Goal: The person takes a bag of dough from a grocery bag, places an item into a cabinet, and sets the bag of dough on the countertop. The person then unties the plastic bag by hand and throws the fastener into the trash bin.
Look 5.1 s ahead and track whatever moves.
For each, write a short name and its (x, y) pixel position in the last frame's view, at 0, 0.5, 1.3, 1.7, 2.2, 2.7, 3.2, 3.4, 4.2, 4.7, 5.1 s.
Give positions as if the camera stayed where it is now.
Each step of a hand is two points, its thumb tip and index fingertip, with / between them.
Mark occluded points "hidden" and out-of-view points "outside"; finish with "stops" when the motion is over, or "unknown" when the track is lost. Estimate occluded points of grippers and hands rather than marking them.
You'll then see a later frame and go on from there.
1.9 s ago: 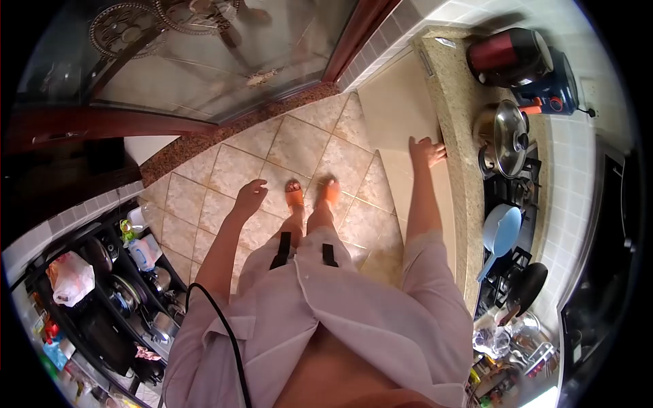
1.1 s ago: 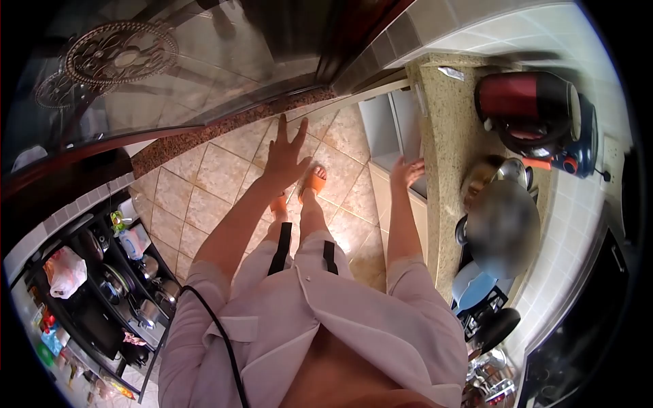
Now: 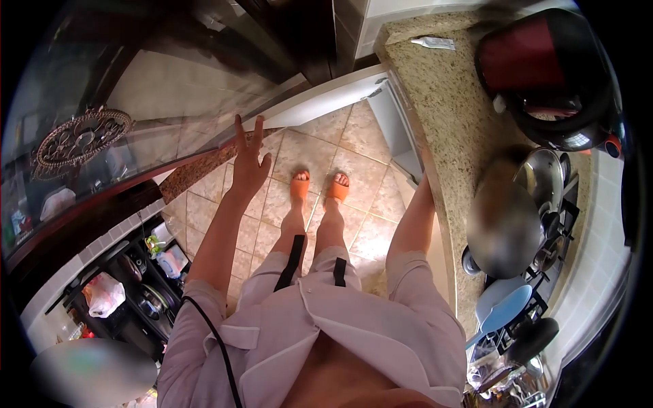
white grocery bag with orange print: hidden (412, 148) (409, 155) (407, 158) (413, 172) (408, 172) (387, 151) (385, 151) (335, 195) (333, 189) (335, 184)
left hand: (266, 156)/(261, 117) (270, 156)/(260, 116) (319, 164)/(336, 146) (403, 158)/(411, 148) (433, 149)/(430, 142) (401, 161)/(413, 159) (364, 175)/(372, 172) (351, 173)/(359, 171) (299, 190)/(304, 187) (298, 187)/(303, 186) (308, 178)/(311, 178)
right hand: (442, 139)/(454, 140) (424, 153)/(438, 148) unknown

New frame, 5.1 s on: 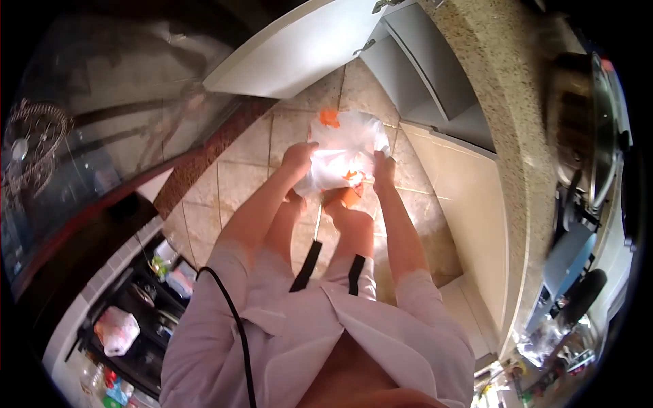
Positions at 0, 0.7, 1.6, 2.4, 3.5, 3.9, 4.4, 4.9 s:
white grocery bag with orange print: (345, 151) (336, 134) (335, 131) (338, 134) (336, 139) (337, 139) (335, 139) (332, 135)
left hand: (310, 149)/(313, 149) (306, 136)/(305, 140) (325, 147)/(323, 142) (308, 136)/(304, 128) (317, 156)/(318, 152) (315, 155)/(316, 152) (306, 154)/(310, 148) (296, 137)/(305, 133)
right hand: (375, 149)/(374, 154) (348, 151)/(346, 156) (352, 142)/(355, 137) (350, 162)/(354, 151) (359, 136)/(363, 134) (358, 140)/(361, 142) (363, 148)/(367, 148) (327, 125)/(330, 118)

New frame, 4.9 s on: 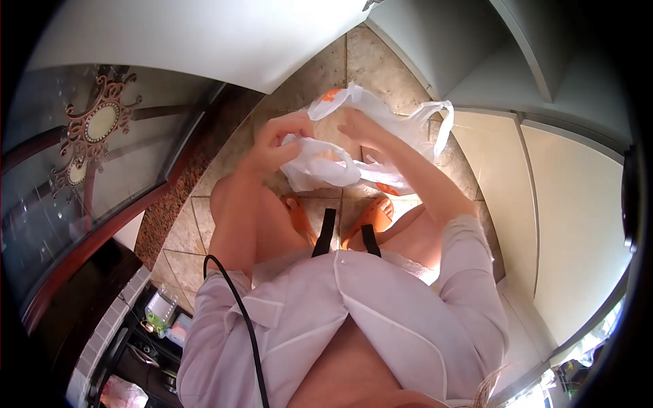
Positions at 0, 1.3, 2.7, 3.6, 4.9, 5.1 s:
white grocery bag with orange print: (362, 141) (360, 157) (359, 165) (345, 194) (375, 164) (375, 164)
clear bag of pale dough: (333, 133) (334, 149) (339, 176) (435, 207) (429, 52) (424, 53)
left hand: (289, 153)/(307, 144) (269, 132)/(283, 140) (301, 156)/(298, 170) (347, 150)/(351, 136) (426, 70)/(389, 44) (411, 92)/(379, 79)
right hand: (338, 124)/(340, 113) (340, 159)/(347, 162) (329, 205)/(334, 194) (477, 229)/(502, 238) (457, 43)/(468, 47) (456, 42)/(467, 46)

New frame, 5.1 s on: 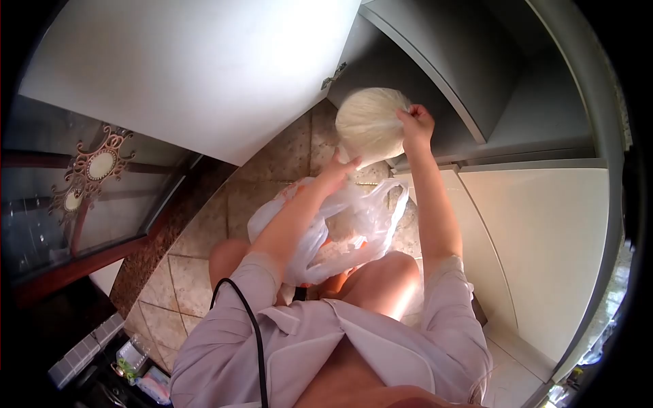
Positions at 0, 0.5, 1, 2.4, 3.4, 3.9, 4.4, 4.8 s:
white grocery bag with orange print: (329, 233) (329, 233) (329, 233) (321, 227) (325, 228) (324, 229) (325, 229) (316, 221)
clear bag of pale dough: (371, 124) (381, 92) (388, 83) (390, 78) (383, 73) (372, 80) (368, 73) (376, 71)
left hand: (361, 162)/(336, 152) (368, 110)/(352, 98) (367, 101)/(348, 91) (314, 180)/(315, 165) (321, 191)/(325, 177) (306, 198)/(310, 181) (301, 206)/(305, 183) (268, 162)/(264, 136)
right hand: (397, 110)/(407, 111) (410, 72)/(418, 70) (371, 118)/(418, 108) (375, 98)/(423, 85) (367, 86)/(416, 73) (371, 101)/(414, 84) (351, 100)/(398, 103) (367, 90)/(411, 103)

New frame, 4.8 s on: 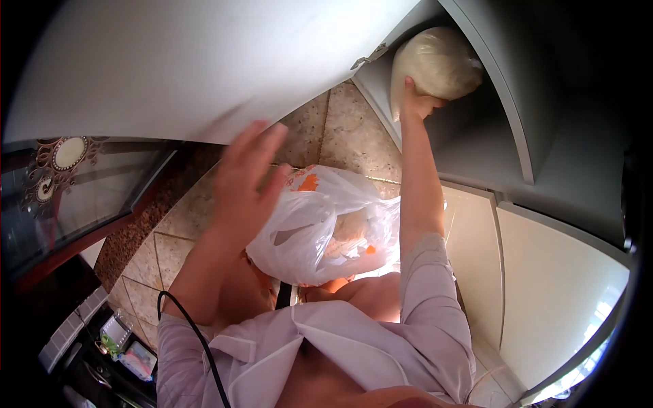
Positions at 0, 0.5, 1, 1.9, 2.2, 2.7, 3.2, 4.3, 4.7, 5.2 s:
beige cabinet door with white inner face: (199, 66) (213, 75) (226, 85) (206, 101) stops
white grocery bag with orange print: (324, 224) (324, 224) (324, 224) (324, 224) (324, 224) (318, 223) (318, 224) (322, 219) (324, 222) (315, 213)
clear bag of pale dough: (435, 66) (454, 59) (452, 56) (467, 67) (467, 67) (467, 67) (467, 67) hidden hidden hidden
knotted clear bag of dough: (350, 228) (350, 228) (350, 228) (350, 228) (350, 228) (350, 228) (350, 228) (361, 217) (355, 212) (346, 215)
left hand: (280, 167)/(279, 130) (173, 169)/(103, 149) (163, 189)/(141, 157) (223, 233)/(219, 195) (302, 272)/(319, 233) (288, 226)/(302, 192) (284, 224)/(281, 203) (356, 229)/(372, 221) (355, 218)/(354, 215) (339, 202)/(334, 197)
right hand: (403, 79)/(448, 105) (442, 68)/(469, 78) (444, 73)/(474, 66) (391, 89)/(417, 74) (353, 139)/(356, 125) (347, 247)/(339, 240) (375, 230)/(379, 222) (391, 213)/(388, 195) (369, 228)/(381, 200) (366, 221)/(370, 206)

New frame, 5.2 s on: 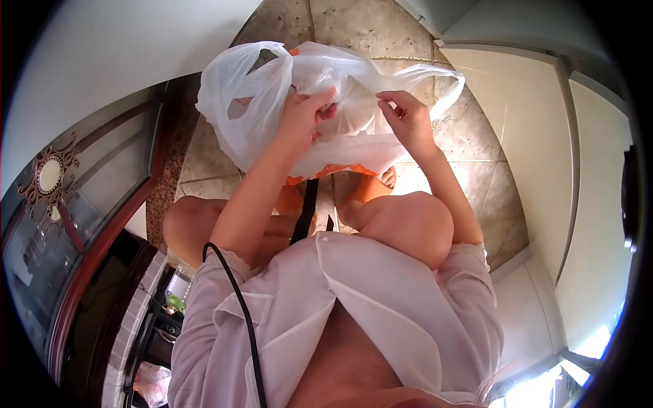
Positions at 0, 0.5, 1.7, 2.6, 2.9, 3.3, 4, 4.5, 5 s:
knotted clear bag of dough: (349, 105) (341, 108) (336, 110) (337, 106) (332, 102) stops
left hand: (331, 90)/(328, 86) (332, 94)/(332, 90) (326, 85)/(331, 98) (337, 118)/(343, 107) (345, 122)/(343, 122) (344, 122)/(341, 113) (345, 119)/(344, 112) (344, 117)/(344, 115) (338, 115)/(340, 109)
right hand: (381, 109)/(381, 88) (345, 92)/(348, 96) (348, 99)/(347, 96) (373, 127)/(367, 122) (367, 145)/(353, 136) (369, 131)/(360, 127) (347, 120)/(352, 120) stops

